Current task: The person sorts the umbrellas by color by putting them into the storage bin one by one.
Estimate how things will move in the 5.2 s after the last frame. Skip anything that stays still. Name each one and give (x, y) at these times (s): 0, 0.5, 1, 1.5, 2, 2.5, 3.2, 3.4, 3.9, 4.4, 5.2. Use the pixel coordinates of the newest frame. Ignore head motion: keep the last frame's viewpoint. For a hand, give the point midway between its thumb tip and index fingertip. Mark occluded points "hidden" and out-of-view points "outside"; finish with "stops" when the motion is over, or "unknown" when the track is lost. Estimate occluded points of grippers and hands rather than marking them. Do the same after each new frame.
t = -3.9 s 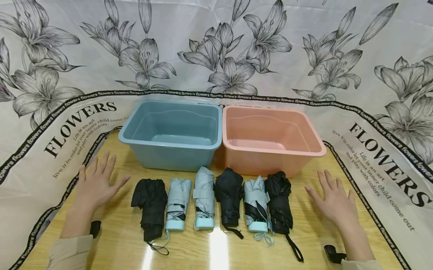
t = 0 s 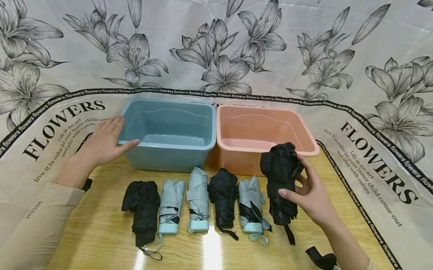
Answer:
black folded umbrella: (282, 182) (278, 142) (266, 118) (250, 119) (237, 123) (232, 130) (229, 134) (228, 136) stops
right hand: (293, 170) (290, 131) (278, 107) (260, 108) (244, 115) (237, 125) (235, 133) (234, 133) (236, 127) (245, 127) (264, 152)

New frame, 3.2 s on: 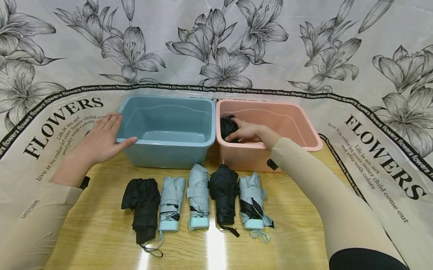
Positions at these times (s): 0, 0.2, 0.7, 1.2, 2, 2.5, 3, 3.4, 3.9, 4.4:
right hand: (235, 129) (234, 129) (236, 123) (246, 122) (265, 148) (265, 170) (260, 182) (257, 186) (252, 188) (252, 188)

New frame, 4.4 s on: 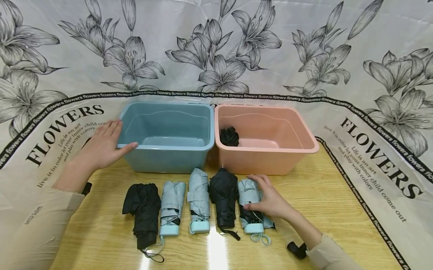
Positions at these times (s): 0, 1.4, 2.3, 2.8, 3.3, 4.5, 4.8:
light blue folded umbrella with black lining: (251, 205) (241, 186) (215, 128) (196, 114) (184, 124) (175, 137) (180, 141)
right hand: (251, 190) (247, 169) (225, 112) (207, 99) (191, 111) (179, 134) (178, 135)

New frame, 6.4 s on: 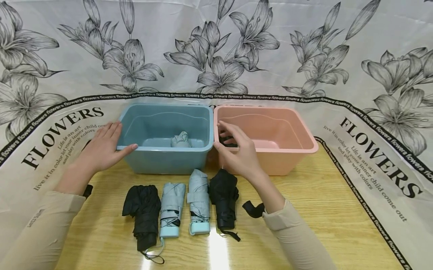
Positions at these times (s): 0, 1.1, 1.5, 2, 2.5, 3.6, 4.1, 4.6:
black folded umbrella: (224, 199) (224, 199) (224, 199) (222, 199) (221, 199) (233, 180) (260, 143) (279, 113)
right hand: (223, 133) (235, 181) (229, 187) (224, 188) (223, 187) (236, 169) (267, 133) (288, 104)

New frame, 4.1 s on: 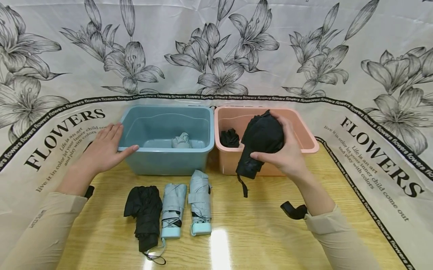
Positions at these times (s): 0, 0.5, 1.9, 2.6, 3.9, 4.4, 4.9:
black folded umbrella: (260, 143) (279, 113) (241, 135) (243, 140) (248, 140) stops
right hand: (267, 133) (288, 104) (251, 134) (252, 139) (254, 123) (246, 128) (229, 149)

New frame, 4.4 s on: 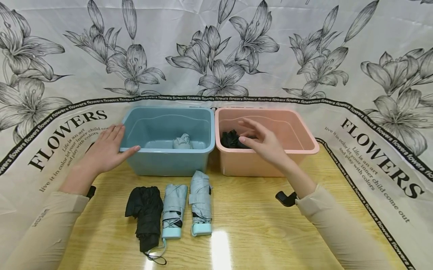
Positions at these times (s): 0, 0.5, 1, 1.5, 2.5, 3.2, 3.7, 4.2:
light blue folded umbrella: (201, 203) (201, 203) (201, 203) (200, 203) (198, 204) (197, 205) (194, 200) (189, 168)
right hand: (247, 129) (230, 150) (209, 183) (205, 193) (199, 195) (198, 196) (196, 191) (193, 160)

